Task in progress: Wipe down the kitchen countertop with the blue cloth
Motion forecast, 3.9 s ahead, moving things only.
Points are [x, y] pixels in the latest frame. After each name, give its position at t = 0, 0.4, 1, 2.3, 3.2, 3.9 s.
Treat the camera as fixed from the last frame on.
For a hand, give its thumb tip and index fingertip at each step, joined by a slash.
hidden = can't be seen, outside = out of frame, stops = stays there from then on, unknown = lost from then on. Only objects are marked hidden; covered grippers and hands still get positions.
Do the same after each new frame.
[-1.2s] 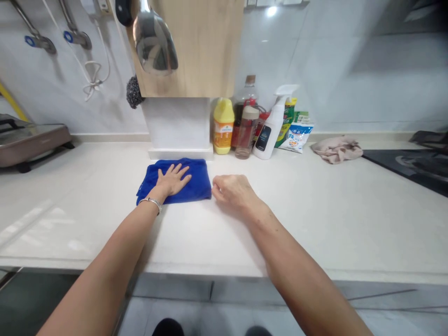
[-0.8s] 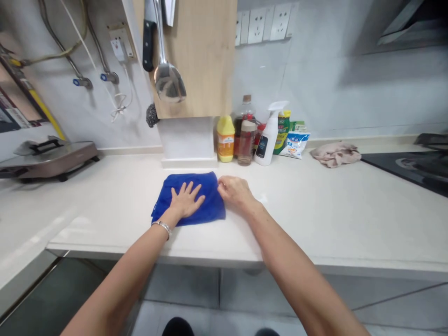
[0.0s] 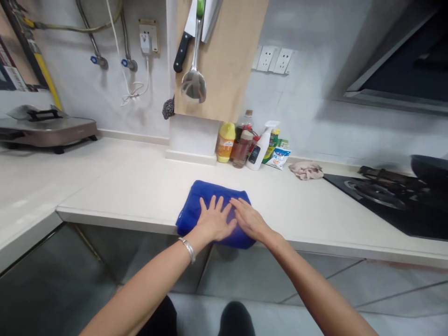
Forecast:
blue cloth: [217, 214] [218, 215] [180, 214] [102, 210] [109, 212] [107, 212]
left hand: [237, 219]/[231, 203] [229, 238]/[232, 217] [179, 238]/[187, 212] [90, 207]/[102, 197] [63, 223]/[69, 206] [62, 227]/[76, 202]
right hand: [237, 211]/[229, 201] [235, 230]/[234, 212] [192, 236]/[190, 213] [108, 229]/[105, 206] [116, 232]/[115, 207] [110, 233]/[108, 207]

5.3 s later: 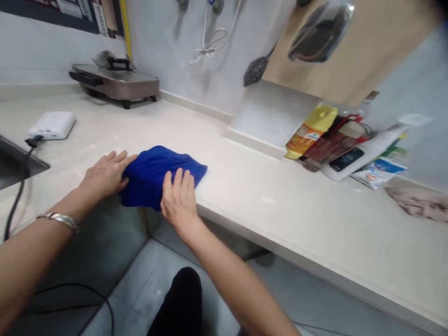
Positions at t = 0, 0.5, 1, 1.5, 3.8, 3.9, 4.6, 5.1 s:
blue cloth: [160, 175] [165, 176] [174, 188] [172, 188] [164, 180] [162, 180] [160, 184] [194, 198]
left hand: [125, 176]/[133, 156] [125, 175]/[134, 161] [150, 201]/[137, 185] [135, 187]/[140, 187] [125, 176]/[137, 170] [125, 176]/[137, 171] [132, 183]/[140, 180] [160, 203]/[163, 206]
right hand: [163, 197]/[168, 172] [169, 201]/[172, 177] [185, 206]/[189, 181] [182, 204]/[187, 180] [169, 199]/[170, 175] [169, 200]/[171, 175] [168, 200]/[167, 177] [204, 216]/[210, 189]

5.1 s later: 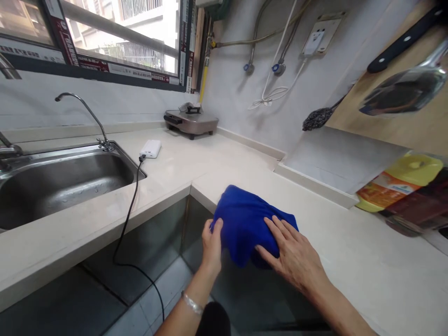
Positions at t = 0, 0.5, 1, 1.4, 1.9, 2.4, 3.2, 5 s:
blue cloth: [250, 224] [275, 243] [291, 256] [358, 286] [374, 295] [330, 226] hidden outside
left hand: [220, 220]/[220, 223] [243, 246]/[237, 241] [264, 256]/[258, 243] [310, 257]/[300, 243] [366, 273]/[376, 266] [316, 208]/[316, 195] [296, 197]/[294, 184] unknown
right hand: [258, 245]/[267, 219] [292, 271]/[300, 239] [308, 282]/[309, 247] [393, 321]/[376, 279] [393, 306]/[390, 279] [325, 222]/[327, 208] unknown

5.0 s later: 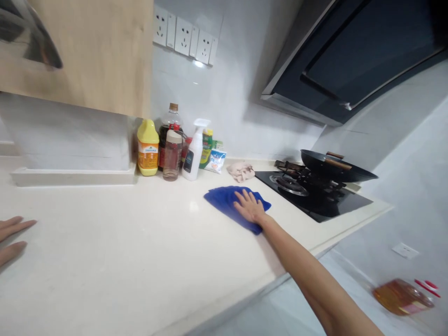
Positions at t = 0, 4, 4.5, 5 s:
blue cloth: [237, 204] [270, 236] [153, 268] outside
right hand: [234, 202]/[236, 193] [264, 235]/[269, 224] [138, 271]/[152, 237] unknown

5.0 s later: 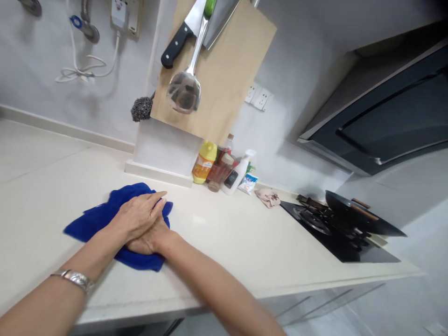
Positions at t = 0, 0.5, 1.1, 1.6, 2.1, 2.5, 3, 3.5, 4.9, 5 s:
blue cloth: [125, 224] [168, 262] [226, 266] [228, 227] [204, 211] [184, 212] [153, 213] [110, 215] [54, 195] [58, 204]
left hand: [162, 201]/[167, 193] [166, 211]/[170, 203] [160, 208]/[160, 207] [144, 209]/[155, 202] [143, 211]/[154, 209] [138, 206]/[149, 205] [70, 207]/[85, 207] [15, 217]/[28, 228] [8, 207]/[19, 216] outside/[10, 212]

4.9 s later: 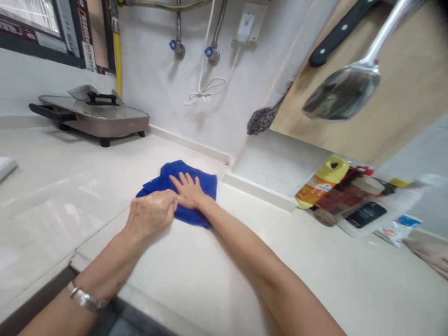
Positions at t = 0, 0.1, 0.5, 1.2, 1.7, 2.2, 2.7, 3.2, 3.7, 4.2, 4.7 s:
blue cloth: [181, 192] [185, 202] [211, 266] outside outside outside outside outside [397, 314] [351, 317] [310, 300]
left hand: [170, 203]/[171, 209] [165, 200]/[169, 205] [204, 223]/[208, 224] outside outside/[424, 318] outside/[402, 311] unknown
right hand: [166, 192]/[171, 177] [163, 205]/[167, 185] [191, 284]/[189, 236] outside/[367, 333] outside/[386, 304] outside/[434, 334] outside/[423, 329] outside/[416, 312] [447, 323]/[413, 293] outside/[447, 317] outside/[436, 319]

